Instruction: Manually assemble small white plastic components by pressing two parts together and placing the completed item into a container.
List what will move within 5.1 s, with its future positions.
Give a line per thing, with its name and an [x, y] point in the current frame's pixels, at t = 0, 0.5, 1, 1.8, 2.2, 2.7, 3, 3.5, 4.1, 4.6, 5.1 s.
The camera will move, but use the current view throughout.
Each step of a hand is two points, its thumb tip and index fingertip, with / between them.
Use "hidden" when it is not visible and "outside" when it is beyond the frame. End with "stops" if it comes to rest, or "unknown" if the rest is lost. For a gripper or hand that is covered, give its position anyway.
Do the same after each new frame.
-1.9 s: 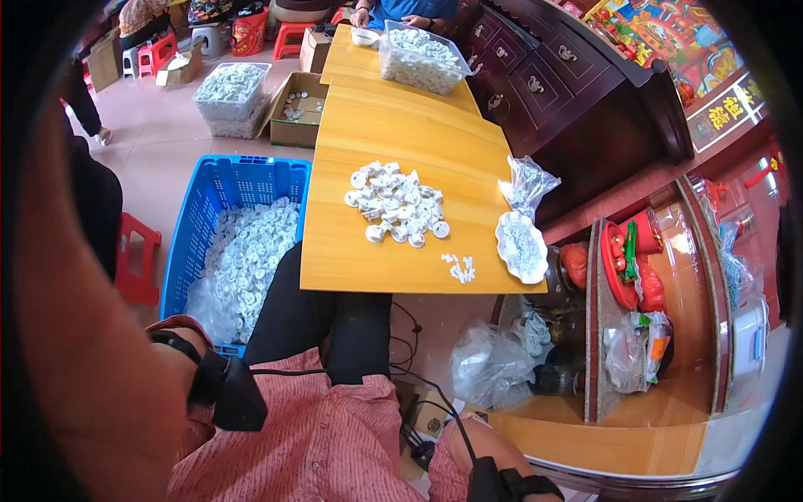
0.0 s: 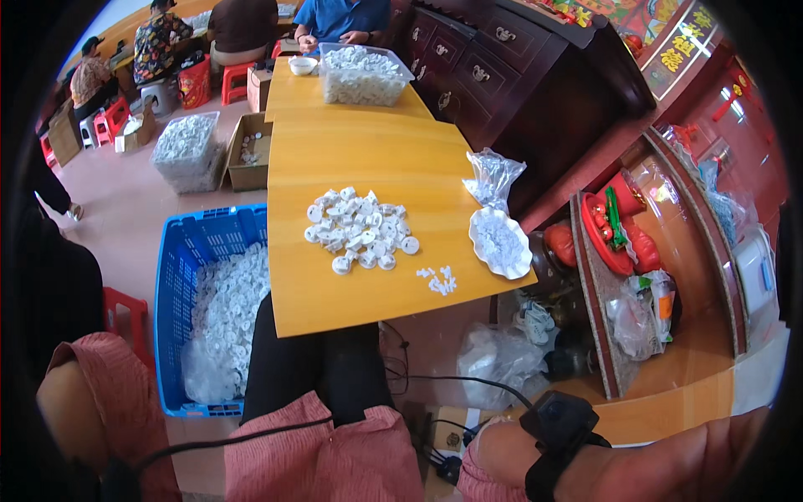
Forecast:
white round plastic part: [386, 262] [386, 262] [386, 262] [386, 262] [386, 262] [386, 262] [386, 262] [386, 280] [344, 322] [342, 326] [335, 321]

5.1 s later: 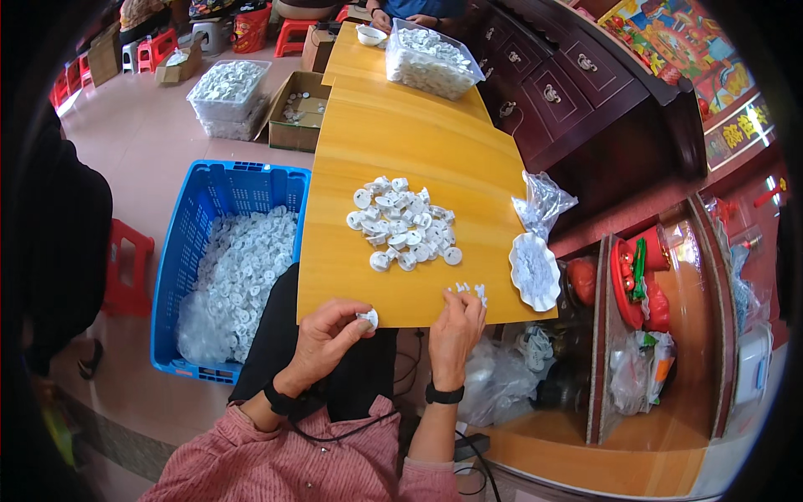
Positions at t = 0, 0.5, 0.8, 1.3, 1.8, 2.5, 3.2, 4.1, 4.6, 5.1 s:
white round plastic part: [368, 320] [369, 319] [368, 319] [367, 318] [364, 322] [366, 327] [370, 332] [372, 334] stops
tiny white plastic pin: hidden hidden [444, 310] [444, 311] [441, 320] [436, 334] hidden hidden hidden hidden
left hand: [363, 324]/[369, 311] [366, 325]/[370, 312] [365, 326]/[369, 313] [366, 325]/[370, 313] [363, 326]/[371, 311] [361, 327]/[378, 314] [365, 335]/[380, 316] [368, 341]/[379, 320] [372, 348]/[381, 323] [375, 351]/[381, 325]
right hand: [450, 310]/[451, 292] [453, 314]/[456, 303] [448, 319]/[451, 311] [439, 332]/[448, 310] [440, 332]/[444, 329] [439, 337]/[437, 332] [396, 342]/[395, 339] [392, 346]/[395, 344] [387, 346]/[394, 345] [383, 348]/[390, 347]

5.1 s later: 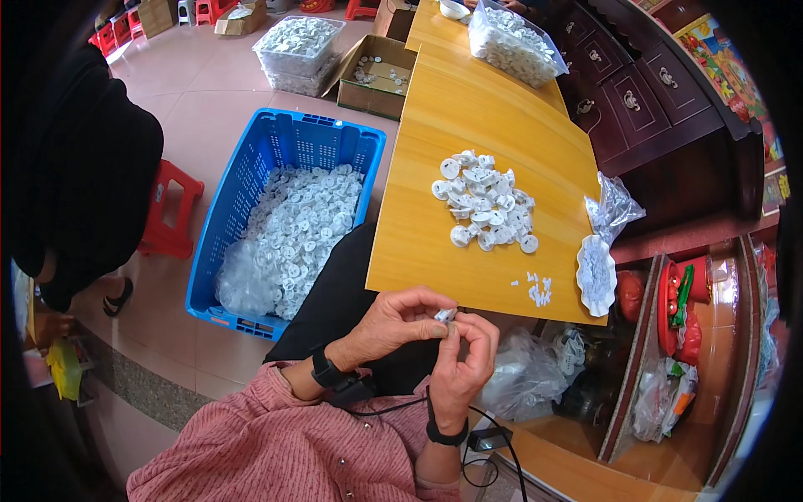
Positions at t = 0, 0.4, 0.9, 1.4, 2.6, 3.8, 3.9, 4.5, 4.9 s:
white round plastic part: [459, 236] [459, 236] [459, 236] [459, 236] [445, 255] hidden hidden [454, 306] [450, 300]
left hand: [441, 329]/[451, 303] [437, 322]/[450, 300] [438, 327]/[449, 305] [436, 319]/[447, 301] [344, 243]/[333, 226] [439, 291]/[440, 275] [439, 291]/[440, 276] [465, 317]/[460, 295] [454, 301]/[466, 289]
right hand: [450, 327]/[458, 327] [452, 329]/[457, 328] [447, 325]/[454, 326] [453, 324]/[454, 325] [465, 276]/[461, 251] [509, 318]/[518, 285] [508, 318]/[517, 286] [502, 317]/[504, 308] [489, 312]/[489, 309]

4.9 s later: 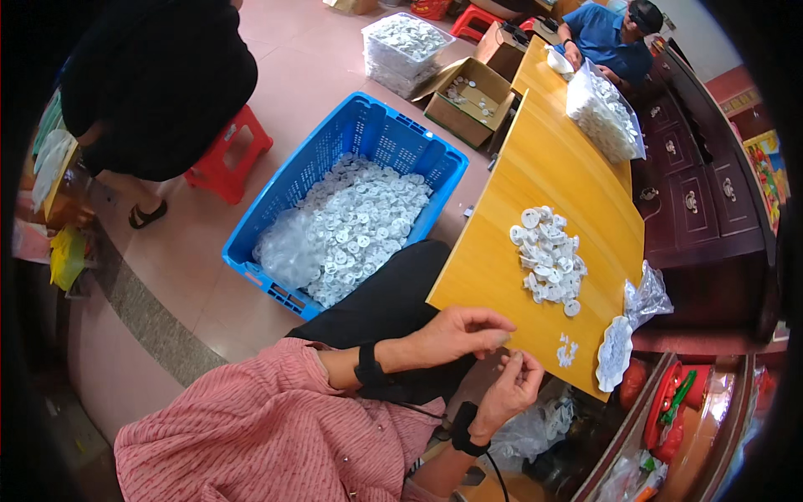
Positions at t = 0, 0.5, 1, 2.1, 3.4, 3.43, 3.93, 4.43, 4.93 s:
left hand: [499, 337]/[511, 330] [487, 314]/[505, 313] [487, 327]/[503, 318] [486, 344]/[502, 334] [486, 336]/[500, 326] stops
right hand: [519, 356]/[519, 354] [504, 353]/[508, 343] [498, 352]/[519, 343] [494, 349]/[515, 336] [495, 346]/[496, 350] stops

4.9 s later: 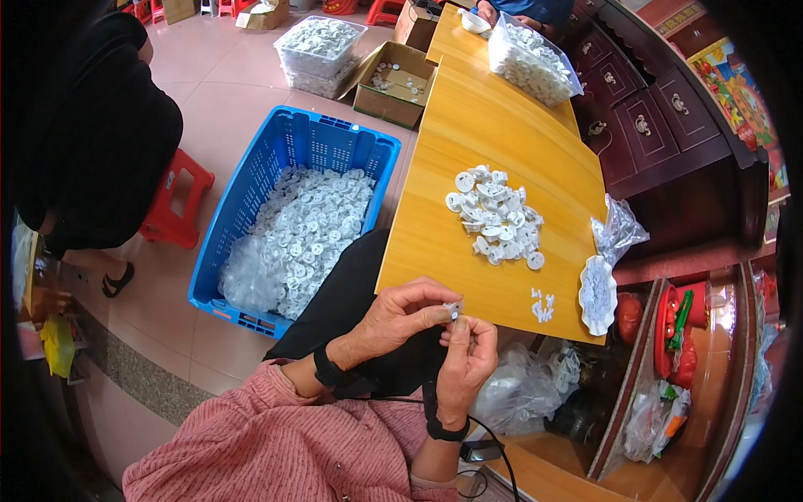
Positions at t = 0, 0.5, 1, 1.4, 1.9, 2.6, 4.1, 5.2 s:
left hand: [445, 313]/[457, 299] [445, 316]/[457, 302] [433, 308]/[445, 294] [340, 229]/[344, 219] [346, 240]/[345, 226] [447, 288]/[456, 266] [445, 292]/[452, 270] [480, 317]/[497, 305]
right hand: [462, 321]/[458, 323] [459, 320]/[458, 322] [460, 314]/[460, 315] [480, 287]/[486, 259] [474, 274]/[480, 245] [467, 292]/[475, 266] [511, 321]/[516, 304] [509, 327]/[514, 317]

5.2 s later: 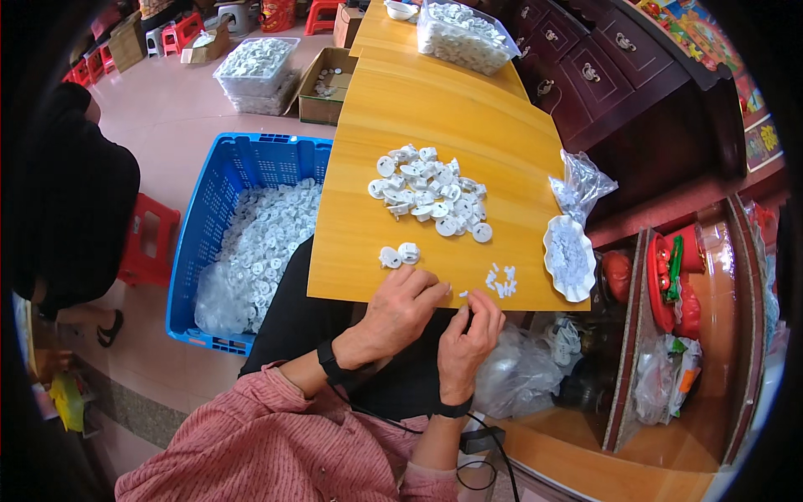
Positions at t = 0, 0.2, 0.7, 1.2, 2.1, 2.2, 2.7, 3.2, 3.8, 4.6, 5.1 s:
white round plastic part: [390, 257] [390, 257] [393, 259] [397, 269] [409, 301] [410, 303] [411, 306] [410, 309] [408, 313] [406, 312] [402, 316]
tiny white plastic pin: [450, 288] [448, 290] [448, 300] [446, 309] [422, 316] hidden hidden hidden hidden hidden hidden
left hand: [430, 303]/[444, 288] [426, 311]/[442, 298] [396, 273]/[385, 241] [400, 280]/[401, 253] [404, 312]/[419, 279] [405, 316]/[420, 282] [405, 321]/[418, 286] [405, 325]/[418, 292] [403, 331]/[418, 303] [403, 333]/[417, 301] [404, 338]/[417, 305]
right hand: [468, 309]/[470, 297] [451, 312]/[457, 295] [443, 312]/[449, 302] [449, 314]/[453, 313] [428, 321]/[428, 317] [424, 320]/[426, 315] [427, 317]/[425, 317] [427, 318]/[426, 319] [420, 319]/[422, 321] [425, 320]/[423, 318] [420, 321]/[419, 324]

